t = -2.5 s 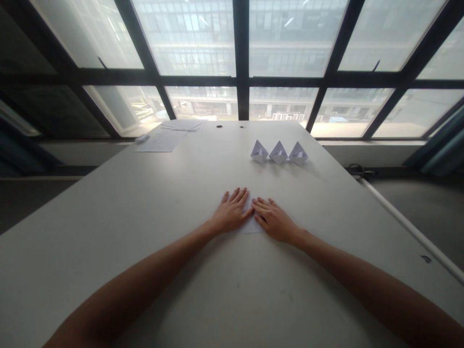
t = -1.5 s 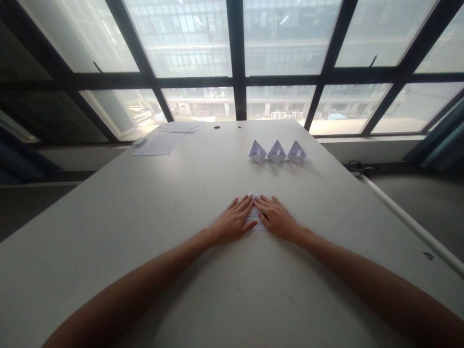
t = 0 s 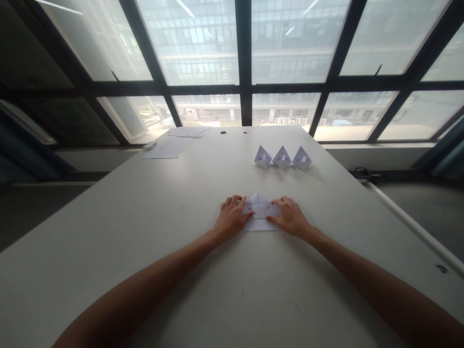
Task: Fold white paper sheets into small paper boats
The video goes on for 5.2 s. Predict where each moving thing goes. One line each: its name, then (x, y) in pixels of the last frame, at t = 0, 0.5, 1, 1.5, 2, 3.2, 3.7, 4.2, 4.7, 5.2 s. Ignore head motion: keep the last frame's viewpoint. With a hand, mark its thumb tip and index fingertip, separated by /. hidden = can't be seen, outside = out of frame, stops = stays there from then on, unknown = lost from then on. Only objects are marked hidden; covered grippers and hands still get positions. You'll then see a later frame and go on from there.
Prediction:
white paper sheet folded into a boat: (259, 213) (262, 200) (261, 200) (263, 200) (259, 201) (262, 187) (282, 194) stops
left hand: (252, 212)/(249, 199) (246, 198)/(244, 199) (243, 202)/(244, 203) (266, 221)/(268, 205) (251, 216)/(245, 200) (250, 199)/(243, 194) (256, 204)/(252, 205) (257, 207)/(258, 210) (254, 200)/(250, 195) (258, 204)/(262, 201)
right hand: (268, 217)/(271, 205) (279, 198)/(278, 201) (279, 201)/(276, 200) (273, 205)/(268, 197) (269, 215)/(270, 200) (278, 196)/(282, 192) (273, 202)/(275, 196) stops

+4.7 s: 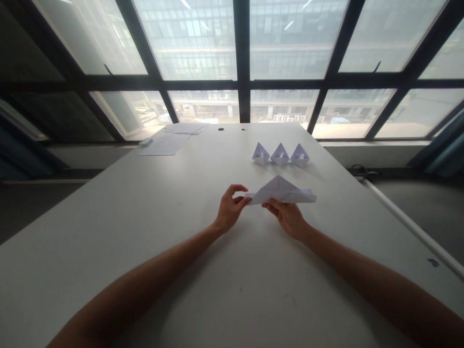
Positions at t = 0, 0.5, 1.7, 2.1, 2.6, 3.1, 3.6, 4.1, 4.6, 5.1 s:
white paper sheet folded into a boat: (279, 191) (280, 192) (260, 187) (260, 186) (259, 184) (261, 185) (260, 186) (260, 186) (262, 192) (261, 185)
left hand: (251, 197)/(248, 192) (255, 201)/(260, 198) (245, 196)/(245, 197) (245, 196)/(244, 197) (245, 194)/(243, 196) (246, 196)/(243, 198) (244, 195)/(242, 197) (244, 194)/(244, 196) (247, 200)/(246, 190) (240, 193)/(238, 182)
right hand: (270, 199)/(273, 192) (270, 200)/(271, 195) (288, 192)/(285, 188) (288, 191)/(288, 190) (283, 194)/(279, 192) (289, 187)/(293, 181) (285, 189)/(284, 189) (284, 189)/(283, 191) (285, 188)/(286, 188) (285, 187)/(284, 193)

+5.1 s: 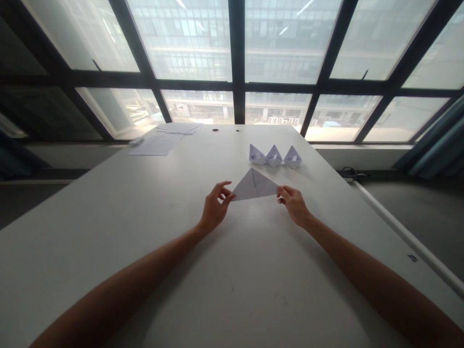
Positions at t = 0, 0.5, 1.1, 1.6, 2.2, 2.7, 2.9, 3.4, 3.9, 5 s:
white paper sheet folded into a boat: (254, 187) (255, 192) (259, 207) (257, 206) (253, 205) (254, 201) (252, 200) (251, 205) (252, 204) (256, 209)
left hand: (234, 194)/(231, 183) (237, 199)/(238, 190) (249, 216)/(259, 204) (252, 220)/(259, 202) (250, 218)/(245, 195) (246, 208)/(248, 198) (243, 199)/(245, 191) (240, 200)/(247, 187) (247, 205)/(243, 183) (248, 214)/(252, 214)
right hand: (278, 188)/(276, 194) (280, 189)/(279, 199) (273, 202)/(275, 211) (257, 212)/(258, 196) (260, 213)/(266, 198) (262, 203)/(265, 196) (259, 202)/(263, 190) (266, 206)/(254, 191) (263, 203)/(260, 188) (271, 214)/(254, 200)

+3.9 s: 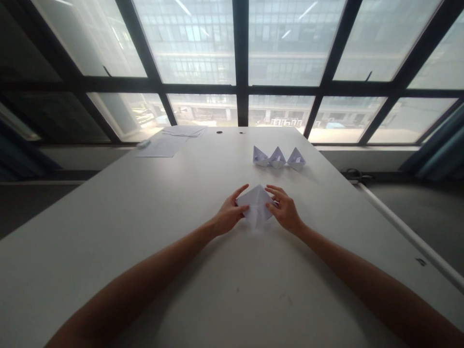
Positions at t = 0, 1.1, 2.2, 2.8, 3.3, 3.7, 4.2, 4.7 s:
left hand: (252, 205)/(248, 184) (253, 215)/(256, 215) (249, 210)/(250, 200) (248, 203)/(250, 205) (248, 205)/(253, 199) (254, 213)/(255, 202) (249, 203)/(257, 199) (256, 206)/(252, 193)
right hand: (268, 204)/(265, 189) (276, 215)/(258, 201) (263, 210)/(263, 203) (269, 202)/(266, 205) (265, 206)/(260, 199) (259, 212)/(259, 206) (265, 203)/(261, 196) (260, 205)/(259, 195)

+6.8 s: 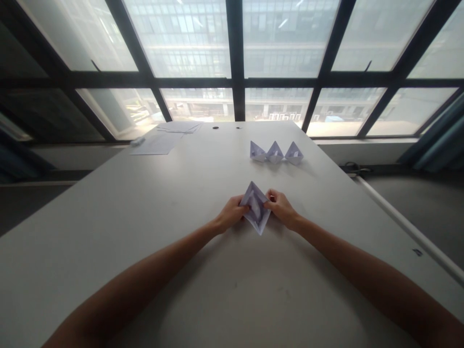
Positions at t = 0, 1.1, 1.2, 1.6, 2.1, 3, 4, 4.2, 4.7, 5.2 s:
white paper sheet folded into a boat: (256, 208) (285, 175) (306, 160) (310, 157) (313, 153) stops
white paper boat: (257, 152) (257, 152) (257, 152) (257, 152) (257, 152) (257, 152) (257, 152) (257, 151) (256, 182) (253, 212)
left hand: (252, 208)/(253, 207) (250, 199)/(249, 190) (250, 201)/(251, 191) (249, 202)/(251, 193) (249, 201)/(252, 194) (247, 205)/(246, 190) (243, 161)/(245, 160) (250, 153)/(250, 153) (250, 178)/(252, 178) (255, 195)/(256, 196)
right hand: (265, 205)/(269, 201) (291, 179)/(293, 179) (306, 168)/(309, 166) unknown

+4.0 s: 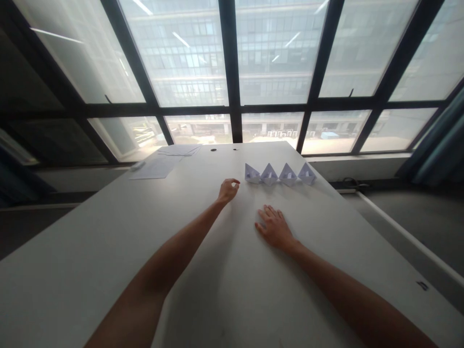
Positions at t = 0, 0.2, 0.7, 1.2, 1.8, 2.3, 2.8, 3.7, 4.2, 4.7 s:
white paper boat: (252, 174) (252, 173) (250, 207) (246, 241) (249, 232) (249, 233) (250, 239) (235, 214) (224, 216) (215, 246)
left hand: (238, 184)/(240, 183) (245, 175)/(246, 175) (244, 202)/(246, 201) (248, 222)/(250, 223) (233, 213)/(234, 216) (246, 222)/(247, 213) (246, 225)/(247, 217) (215, 209)/(214, 202) (214, 232)/(199, 205) (177, 234)/(145, 206)
right hand: (257, 224)/(258, 211) (257, 224)/(258, 211) (263, 207)/(265, 196) (253, 227)/(244, 214) (263, 214)/(262, 223) (263, 214)/(267, 213) (264, 213)/(267, 218) (270, 197)/(269, 200) (252, 215)/(254, 215) (243, 214)/(247, 217)

